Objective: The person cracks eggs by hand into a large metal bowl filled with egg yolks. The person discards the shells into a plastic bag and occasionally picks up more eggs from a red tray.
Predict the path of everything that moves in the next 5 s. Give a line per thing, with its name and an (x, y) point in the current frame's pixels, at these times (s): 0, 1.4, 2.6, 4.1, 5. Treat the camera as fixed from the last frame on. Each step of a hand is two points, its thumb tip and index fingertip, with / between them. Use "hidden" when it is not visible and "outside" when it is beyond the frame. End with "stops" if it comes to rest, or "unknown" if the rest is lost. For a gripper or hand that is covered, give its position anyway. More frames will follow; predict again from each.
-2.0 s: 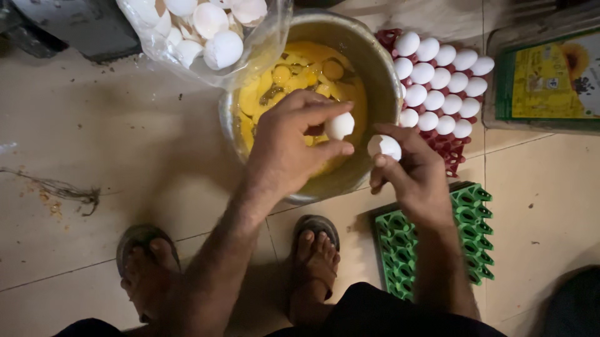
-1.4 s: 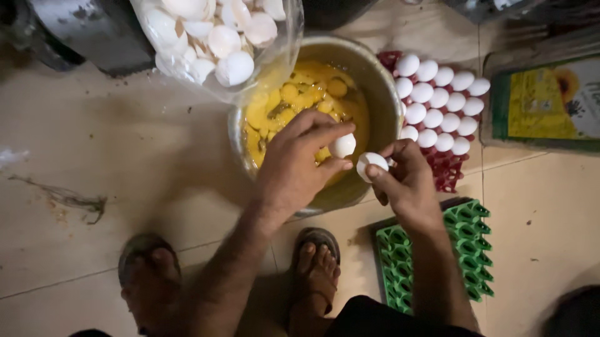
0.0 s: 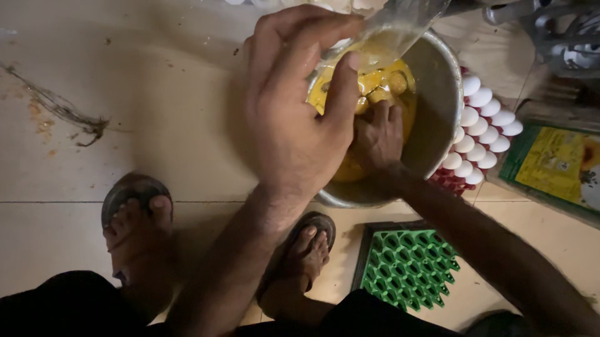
white egg: hidden hidden (440, 186) (415, 168) hidden
white egg: (474, 176) (474, 176) (474, 176) (474, 176) (447, 198)
left hand: (350, 65)/(347, 47) (341, 66)/(338, 40) (411, 178)/(412, 159) (423, 176)/(442, 132) (394, 176)/(394, 159)
right hand: (349, 137)/(354, 125) (443, 29)/(443, 9) (434, 184)/(458, 167) (408, 188)/(430, 169) (442, 203)/(449, 189)

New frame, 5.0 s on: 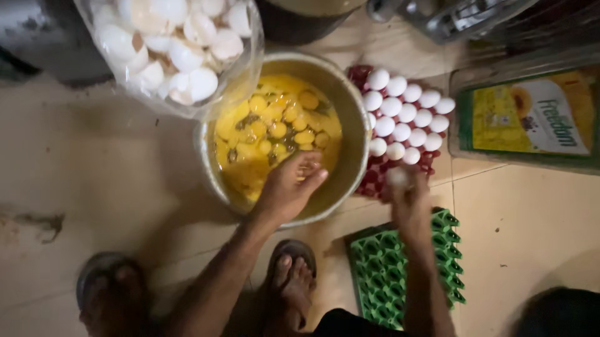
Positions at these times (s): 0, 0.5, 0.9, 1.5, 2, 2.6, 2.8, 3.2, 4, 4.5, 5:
white egg: (397, 177) (338, 187) (323, 168) (312, 152) hidden hidden hidden hidden hidden hidden hidden
white egg: (411, 155) (411, 155) (411, 155) (411, 155) (411, 155) (411, 155) (430, 160) (327, 198) (308, 161) (274, 74) hidden
left hand: (323, 174)/(321, 158) (338, 200)/(342, 165) (318, 178)/(322, 145) (317, 175)/(312, 133) (217, 105)/(112, 37) (333, 175)/(341, 137) (330, 185)/(332, 153) (331, 177)/(339, 177) (322, 184)/(318, 137) (254, 98)/(131, 23) (252, 145)/(207, 101)
right hand: (390, 184)/(396, 168) (336, 197)/(348, 166) (323, 187)/(329, 150) (348, 175)/(358, 147) (344, 146)/(348, 128) (429, 154)/(444, 151) (429, 150)/(444, 136) (324, 203)/(335, 178) (341, 186)/(348, 154) (338, 169)/(355, 111) (370, 206)/(381, 188)

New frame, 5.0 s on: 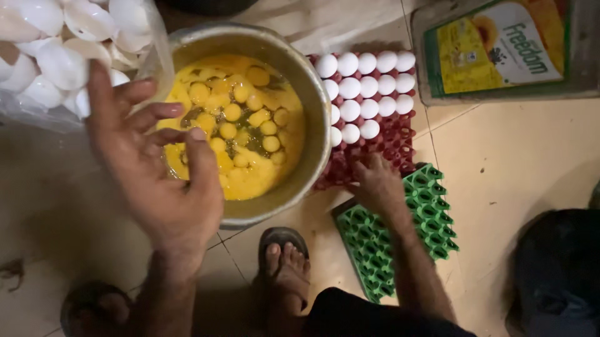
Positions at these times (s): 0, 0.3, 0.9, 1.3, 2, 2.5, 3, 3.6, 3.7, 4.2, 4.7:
white egg: (369, 129) (367, 129) (281, 177) (267, 177) (241, 164) (157, 95) hidden hidden hidden hidden hidden
white egg: (350, 133) (350, 133) (350, 133) (350, 133) (350, 133) (352, 139) (354, 144) (288, 171) (286, 166) (278, 161) (290, 164)
left hand: (191, 141)/(110, 101) (258, 147)/(248, 108) (306, 176)/(311, 148) (299, 174)/(305, 138) (273, 163)/(265, 121) (108, 105)/outside (290, 165)/(284, 142) (295, 181)/(298, 145) (293, 175)/(295, 141) (291, 169)/(281, 134) (284, 185)/(280, 147)
right hand: (349, 181)/(357, 161) (368, 126)/(386, 105) (298, 175)/(309, 148) (297, 172)/(302, 143) (287, 178)/(296, 153) (293, 144)/(285, 128) (354, 138)/(361, 120) (294, 180)/(298, 148) (291, 174)/(294, 143) (289, 170)/(285, 139) (309, 152)/(320, 145)

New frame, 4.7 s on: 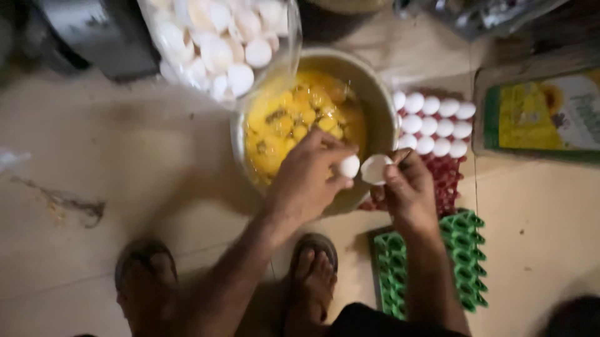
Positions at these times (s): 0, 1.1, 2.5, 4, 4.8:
white egg: hidden (369, 191) (341, 147) hidden hidden
white egg: (457, 149) (457, 149) (457, 149) (454, 155) (353, 160)
left hand: (350, 185)/(353, 152) (358, 168)/(360, 168) (344, 166)/(346, 125) (345, 164)/(344, 146) (356, 173)/(354, 140)
right hand: (377, 161)/(386, 157) (359, 198)/(374, 173) (372, 173)/(379, 143) (440, 153)/(450, 140) (353, 170)/(359, 140)

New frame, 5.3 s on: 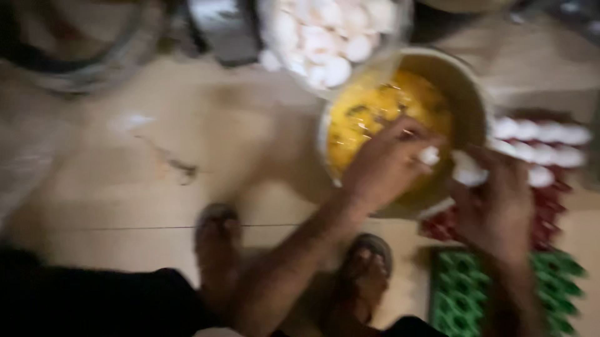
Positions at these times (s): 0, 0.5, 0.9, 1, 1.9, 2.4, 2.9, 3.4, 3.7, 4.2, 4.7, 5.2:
white egg: (466, 168) (398, 99) hidden hidden hidden hidden hidden hidden hidden hidden hidden hidden
white egg: (539, 176) (526, 171) (519, 168) (517, 167) (434, 191) (441, 191) (424, 160) (430, 94) hidden hidden hidden hidden
white egg: (514, 174) (514, 174) (514, 174) (514, 174) (514, 174) (514, 174) (514, 174) (514, 174) (514, 174) (507, 182) (429, 184) (430, 176)
left hand: (429, 171)/(442, 139) (374, 74)/(360, 8) (374, 119)/(365, 75) (414, 148)/(421, 112) (430, 192)/(435, 170) (437, 198)/(449, 172) (426, 187)/(436, 140) (405, 82)/outside (359, 115)/(355, 92) (425, 188)/(420, 166) (432, 194)/(440, 167) (428, 183)/(437, 158)
right hand: (458, 185)/(483, 148) (438, 158)/(457, 115) (515, 160)/(536, 147) (517, 168)/(536, 156) (427, 201)/(443, 174) (437, 202)/(452, 170) (457, 189)/(465, 166) (464, 149)/(469, 128) (520, 152)/(566, 150) (503, 178)/(514, 170) (427, 196)/(442, 172) (423, 187)/(436, 159)

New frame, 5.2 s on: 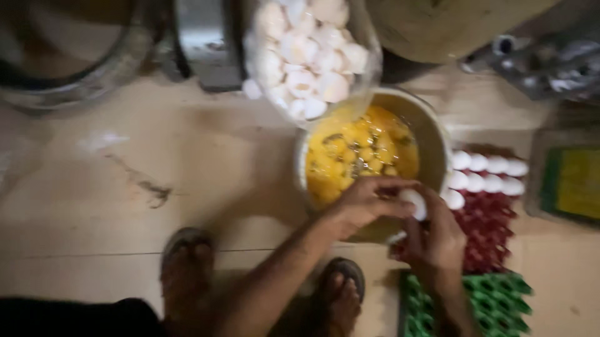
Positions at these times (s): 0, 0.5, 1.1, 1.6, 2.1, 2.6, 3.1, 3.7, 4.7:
white egg: (412, 204) (418, 177) (418, 113) hidden hidden hidden hidden hidden hidden
white egg: (453, 199) hidden hidden (454, 203) (407, 230) (419, 202) (418, 200) (426, 207) hidden
white egg: (512, 186) (512, 186) (512, 186) (512, 186) (512, 186) (512, 186) (512, 186) (512, 186) (528, 186)
left hand: (410, 209)/(418, 185) (415, 201)/(427, 166) (372, 122)/(360, 39) (402, 207)/(408, 179) (414, 217)/(417, 213) (416, 211)/(421, 185) (418, 214)/(420, 180) (419, 205)/(434, 173) (411, 193)/(416, 169)
right hand: (405, 212)/(417, 186) (448, 216)/(464, 188) (457, 183)/(463, 157) (447, 200)/(470, 181) (402, 238)/(423, 215) (420, 210)/(436, 183) (422, 212)/(433, 185) (437, 213)/(446, 188) (522, 181)/(543, 161)

